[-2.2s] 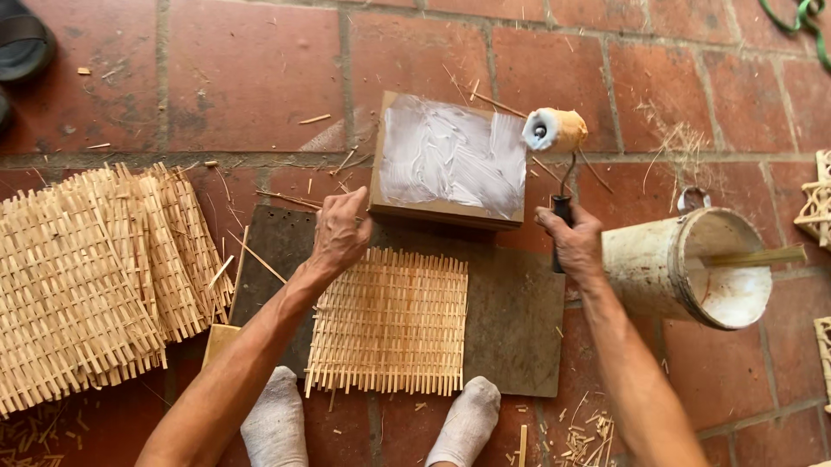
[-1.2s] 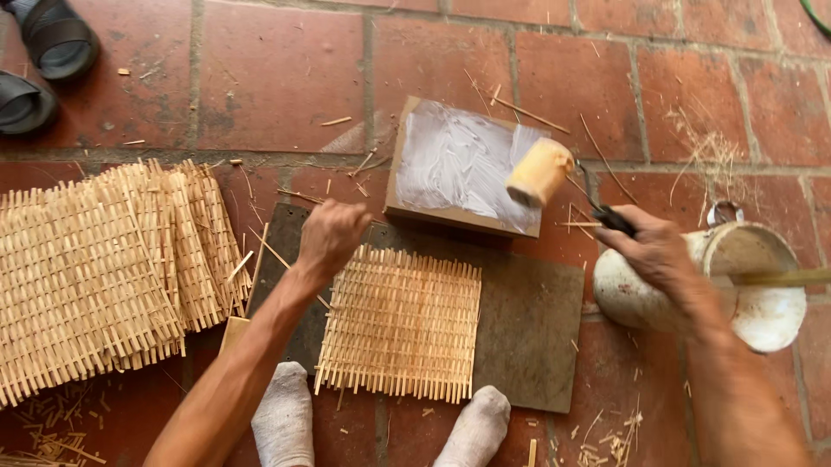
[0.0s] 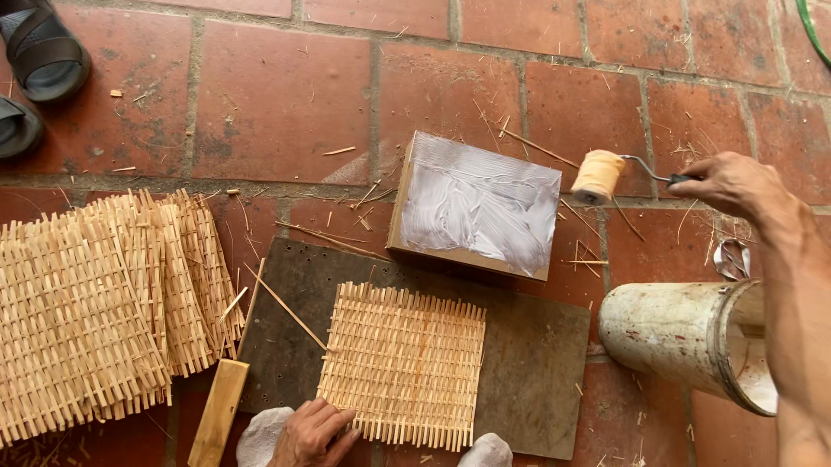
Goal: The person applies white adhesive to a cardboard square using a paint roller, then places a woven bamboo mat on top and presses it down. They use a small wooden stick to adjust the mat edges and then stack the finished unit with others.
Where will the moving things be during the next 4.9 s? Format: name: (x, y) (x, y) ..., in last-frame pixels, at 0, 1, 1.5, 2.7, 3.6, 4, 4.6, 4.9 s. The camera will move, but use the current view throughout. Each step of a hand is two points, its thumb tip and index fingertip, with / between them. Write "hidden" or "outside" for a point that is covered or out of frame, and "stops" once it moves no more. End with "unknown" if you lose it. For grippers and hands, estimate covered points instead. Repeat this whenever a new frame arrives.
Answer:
paint roller with black handle: (599, 176) (595, 212) (392, 185) (446, 227) (383, 231) (583, 272) (374, 233) (548, 268)
right hand: (662, 189)/(672, 183) (663, 231)/(668, 223) (464, 189)/(467, 180) (520, 233)/(519, 225) (463, 234)/(460, 223) (650, 279)/(654, 268) (454, 234)/(452, 222) (623, 279)/(623, 264)

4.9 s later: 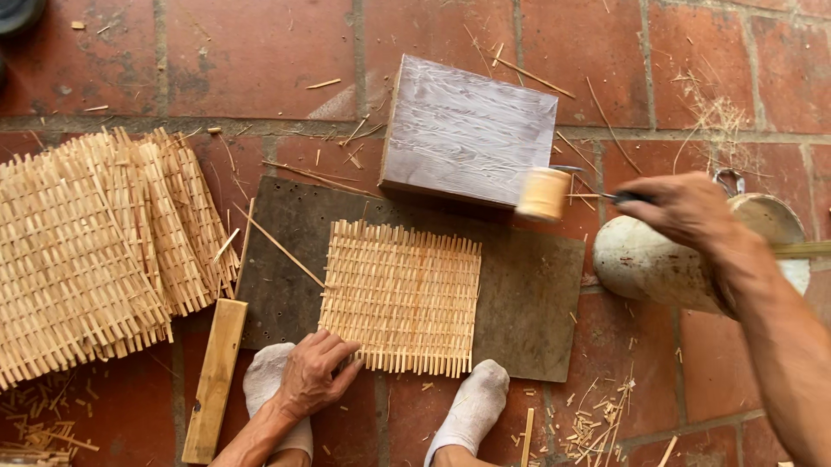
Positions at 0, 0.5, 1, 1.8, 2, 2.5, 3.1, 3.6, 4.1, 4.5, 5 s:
paint roller with black handle: (544, 195) (750, 159) (732, 278) (731, 300) stops
woven bamboo mat: (400, 298) (400, 298) (400, 298) (403, 295) (416, 294) (452, 201) (451, 150) (454, 148) (450, 151) (446, 170) (448, 193)
left hand: (359, 361)/(355, 345) (355, 355)/(352, 343) (309, 297)/(306, 284) (320, 278)/(320, 269) (319, 278)/(326, 281) (322, 176)/(325, 161) (354, 122)/(356, 114) (360, 122)/(359, 112) (358, 133)/(354, 123) (355, 151)/(349, 143) (364, 182)/(358, 174)
right hand: (618, 208)/(619, 194) (757, 271)/(764, 257) (714, 348)/(731, 342) (469, 286)/(466, 278) (493, 302)/(489, 290) (535, 215)/(538, 196) (509, 166)/(508, 159) (514, 164)/(509, 159) (513, 172)/(513, 166) (512, 194)/(513, 190) (522, 225)/(523, 222)

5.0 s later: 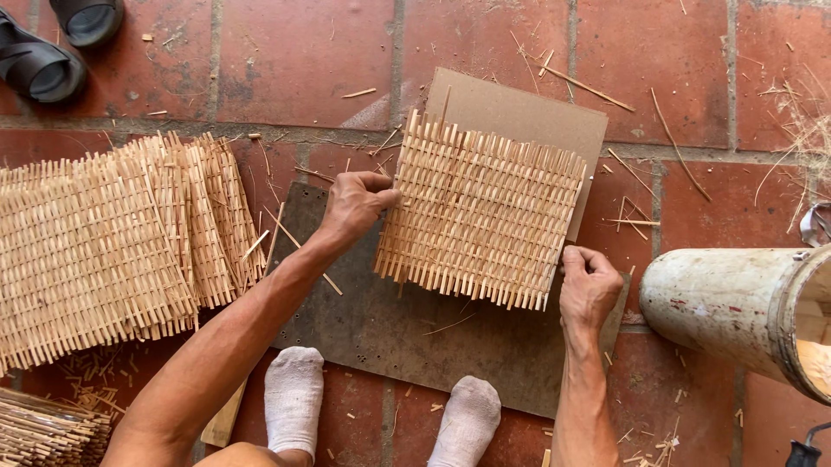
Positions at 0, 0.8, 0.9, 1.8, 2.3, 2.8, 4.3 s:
woven bamboo mat: (480, 213) (459, 251) (467, 253) (480, 263) (463, 255) (476, 242) (242, 198)
left hand: (397, 193)/(393, 184) (372, 244)/(368, 222) (370, 250)/(367, 227) (375, 264)/(370, 236) (358, 248)/(362, 226) (381, 240)/(393, 218) (76, 309)/(64, 281)
right hand: (567, 249)/(568, 246) (538, 291)/(546, 278) (544, 296)/(555, 285) (555, 312)/(564, 302) (554, 309)/(566, 296) (560, 297)/(570, 284) (427, 184)/(429, 162)

